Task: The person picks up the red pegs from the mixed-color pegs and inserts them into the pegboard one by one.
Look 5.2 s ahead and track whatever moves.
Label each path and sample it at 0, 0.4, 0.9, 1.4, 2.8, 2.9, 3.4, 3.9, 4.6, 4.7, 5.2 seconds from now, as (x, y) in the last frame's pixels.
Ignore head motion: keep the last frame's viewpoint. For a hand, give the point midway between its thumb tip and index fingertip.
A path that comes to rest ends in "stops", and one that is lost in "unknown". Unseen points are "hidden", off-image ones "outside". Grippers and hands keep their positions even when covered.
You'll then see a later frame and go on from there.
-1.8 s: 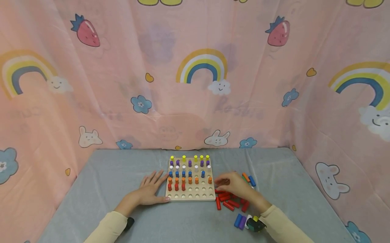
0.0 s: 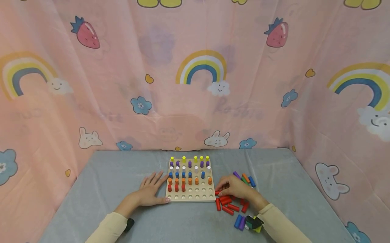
red peg: (219, 192) (218, 191) (213, 188) (207, 187) (192, 186) stops
right hand: (221, 191) (222, 190) (216, 189) (210, 188) (197, 185) (196, 185) (195, 186) (195, 186) (197, 186) (198, 186) (205, 185)

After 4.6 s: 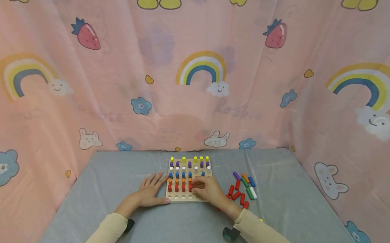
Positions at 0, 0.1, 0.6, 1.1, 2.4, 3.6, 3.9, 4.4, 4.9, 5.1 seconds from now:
red peg: (231, 190) (231, 190) (231, 190) hidden (230, 190) (224, 188) (222, 186) (216, 187) (209, 186) (207, 186)
right hand: (197, 186) (198, 187) (205, 185) (217, 182) (233, 188) (227, 188) (224, 187) (218, 188) (212, 187) (210, 187)

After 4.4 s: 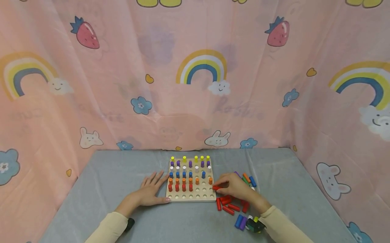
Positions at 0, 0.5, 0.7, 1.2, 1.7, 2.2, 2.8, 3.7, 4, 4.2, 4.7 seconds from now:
red peg: (216, 187) (209, 186) (208, 185) (203, 184) (199, 184) (198, 185) stops
right hand: (219, 188) (212, 187) (210, 187) (206, 184) (203, 184) (202, 185) (202, 186) (202, 186) (204, 184) (208, 182) (228, 180)

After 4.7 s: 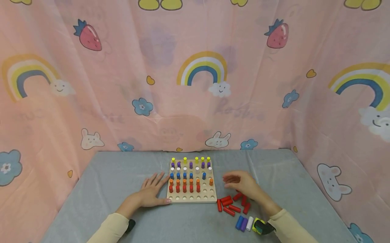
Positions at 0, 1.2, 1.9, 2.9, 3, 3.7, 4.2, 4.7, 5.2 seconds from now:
red peg: hidden (239, 187) (239, 186) (232, 186) (229, 187) (215, 187) (208, 185) (206, 186) (205, 187)
right hand: (228, 181) (242, 186) (242, 186) (236, 187) (233, 187) (219, 188) (213, 186) stops

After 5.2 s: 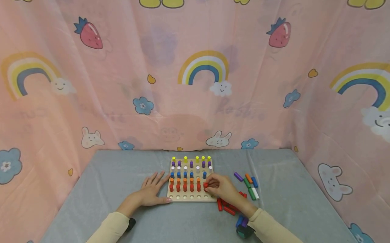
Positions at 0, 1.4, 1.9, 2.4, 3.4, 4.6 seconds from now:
red peg: (226, 198) (226, 198) (226, 198) (224, 196) (224, 196) (214, 187)
right hand: (210, 186) (219, 184) (227, 192) (228, 194) (228, 195) (218, 188)

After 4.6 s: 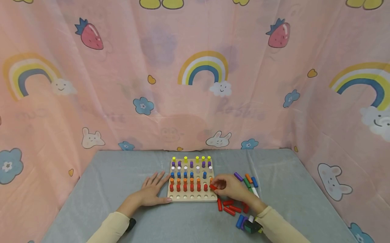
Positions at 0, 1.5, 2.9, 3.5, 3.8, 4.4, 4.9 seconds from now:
red peg: (228, 202) (228, 202) (228, 202) (227, 203) (226, 202) (217, 200) (205, 196)
right hand: (218, 188) (217, 186) (230, 198) (230, 201) (229, 201) (220, 198) (210, 197)

